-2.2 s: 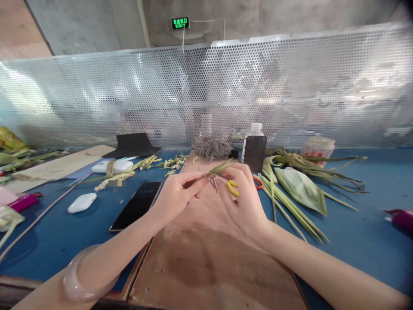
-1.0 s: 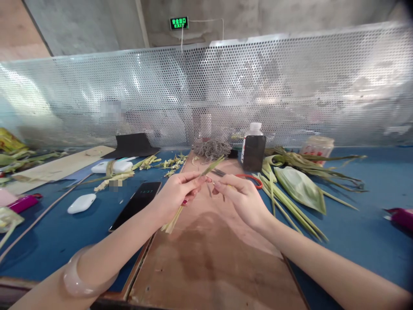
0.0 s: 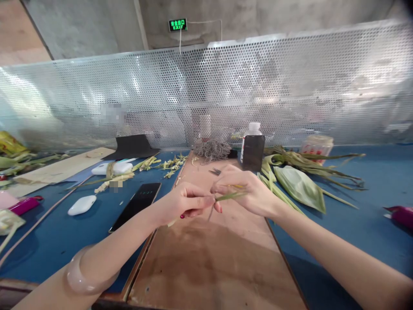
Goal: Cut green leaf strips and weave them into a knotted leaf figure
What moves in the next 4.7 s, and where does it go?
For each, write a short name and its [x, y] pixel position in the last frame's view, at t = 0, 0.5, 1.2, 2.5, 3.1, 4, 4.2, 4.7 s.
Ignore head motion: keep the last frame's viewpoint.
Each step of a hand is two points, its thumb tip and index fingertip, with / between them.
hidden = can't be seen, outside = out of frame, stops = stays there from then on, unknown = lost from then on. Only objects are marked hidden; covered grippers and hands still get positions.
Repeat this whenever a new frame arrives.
bundle of green leaf strips: [210, 201] [209, 205] [191, 200] [194, 193] [197, 194] [208, 211] [210, 215] [214, 221]
short gray string: [212, 207] [219, 215] [204, 189] [208, 184] [211, 199] [214, 218] [213, 229] [213, 233]
left hand: [214, 200]/[218, 213] [222, 206]/[217, 221] [206, 179]/[205, 190] [206, 179]/[215, 185] [211, 183]/[214, 196] [214, 211]/[218, 221] [214, 219]/[214, 225] [211, 227]/[210, 229]

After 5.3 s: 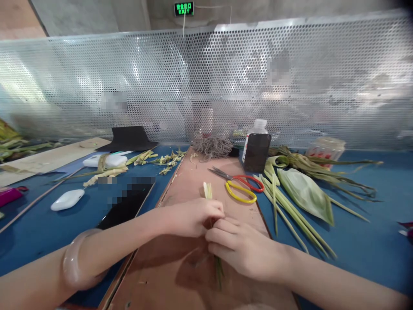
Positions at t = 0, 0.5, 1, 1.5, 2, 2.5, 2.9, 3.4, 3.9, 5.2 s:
short gray string: [209, 244] [209, 244] [209, 237] [208, 243] [212, 241] [219, 230] stops
left hand: [211, 229]/[212, 232] [203, 241]/[216, 238] [214, 241]/[218, 238] [215, 241]/[216, 242] [213, 240]/[216, 241] [218, 243]/[217, 242] [218, 240]/[217, 240] [212, 234]/[216, 236] [208, 237]/[211, 240] [217, 234]/[220, 238]
right hand: [213, 244]/[211, 252] [221, 237]/[218, 248] [219, 232]/[216, 240] [217, 234]/[214, 243] [219, 243]/[223, 237] [223, 232]/[224, 236] [225, 235]/[227, 237] [239, 236]/[240, 236] [238, 232]/[241, 238] [228, 227]/[226, 234]

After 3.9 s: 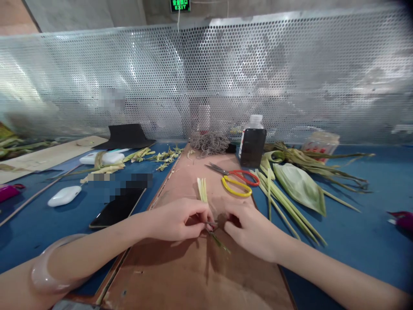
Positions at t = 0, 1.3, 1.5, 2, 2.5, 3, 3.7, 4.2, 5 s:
left hand: [202, 229]/[204, 231] [210, 225]/[214, 229] [216, 230]/[213, 233] [214, 228]/[210, 232] [214, 228]/[211, 231] [214, 226]/[211, 230] [215, 224]/[209, 228] [209, 214]/[208, 210] [213, 230]/[218, 232]
right hand: [231, 223]/[234, 229] [221, 218]/[220, 226] [217, 219]/[216, 225] [220, 230]/[221, 236] [224, 222]/[221, 230] [222, 232]/[219, 228] [219, 227]/[220, 235] [222, 226]/[218, 236] [219, 223]/[219, 234]

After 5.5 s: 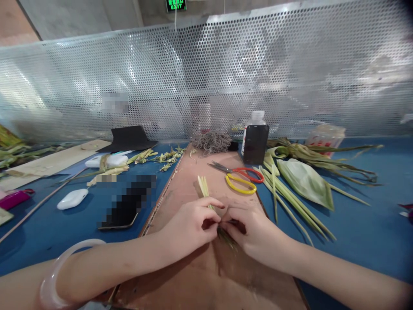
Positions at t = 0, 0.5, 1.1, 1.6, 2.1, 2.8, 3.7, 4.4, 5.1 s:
right hand: [228, 224]/[225, 233] [227, 226]/[224, 228] [230, 225]/[228, 232] [231, 226]/[232, 235] [230, 227]/[229, 234] [229, 225]/[230, 232] [224, 241]/[227, 240] [225, 230]/[224, 230] [226, 236]/[224, 234]

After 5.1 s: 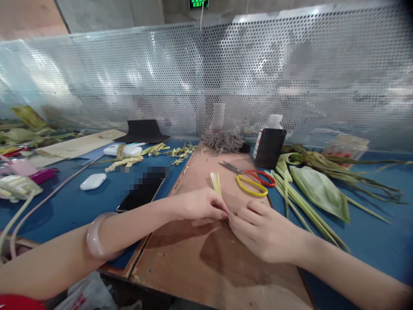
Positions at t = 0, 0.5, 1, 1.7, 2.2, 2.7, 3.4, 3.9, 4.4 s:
left hand: [227, 220]/[227, 223] [226, 219]/[229, 221] [227, 222]/[229, 221] [224, 220]/[228, 221] [223, 222]/[228, 222] [221, 222]/[228, 221] [224, 221]/[228, 220] [222, 227]/[229, 219] [227, 240]/[218, 229]
right hand: [237, 231]/[234, 229] [237, 220]/[236, 224] [236, 221]/[236, 224] [237, 223]/[236, 226] [241, 219]/[236, 220] [239, 222]/[230, 224] [234, 210]/[236, 215] [241, 217]/[235, 216] [235, 227]/[235, 230]

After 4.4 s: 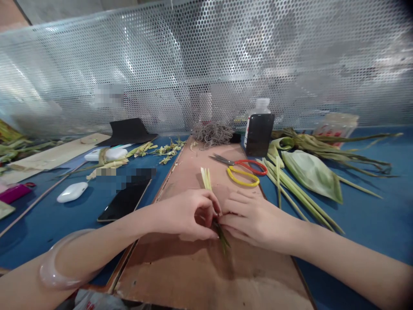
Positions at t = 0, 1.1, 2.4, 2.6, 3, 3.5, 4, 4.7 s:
bundle of green leaf strips: [214, 214] [214, 213] [213, 213] [213, 215] [210, 215] [212, 210] [214, 205] [214, 199]
short gray string: [216, 220] [217, 217] [215, 222] [215, 222] [213, 224] [213, 214] [215, 209] [216, 208]
left hand: [217, 241]/[207, 230] [213, 220]/[208, 221] [209, 232]/[208, 231] [208, 235]/[209, 232] [213, 242]/[204, 227] [208, 220]/[206, 221] [208, 209]/[208, 215] [200, 205]/[201, 212]
right hand: [224, 225]/[225, 227] [234, 212]/[235, 220] [227, 218]/[222, 221] [228, 220]/[225, 226] [217, 225]/[220, 222] [221, 211]/[221, 219] [230, 208]/[228, 217] [238, 211]/[232, 216]

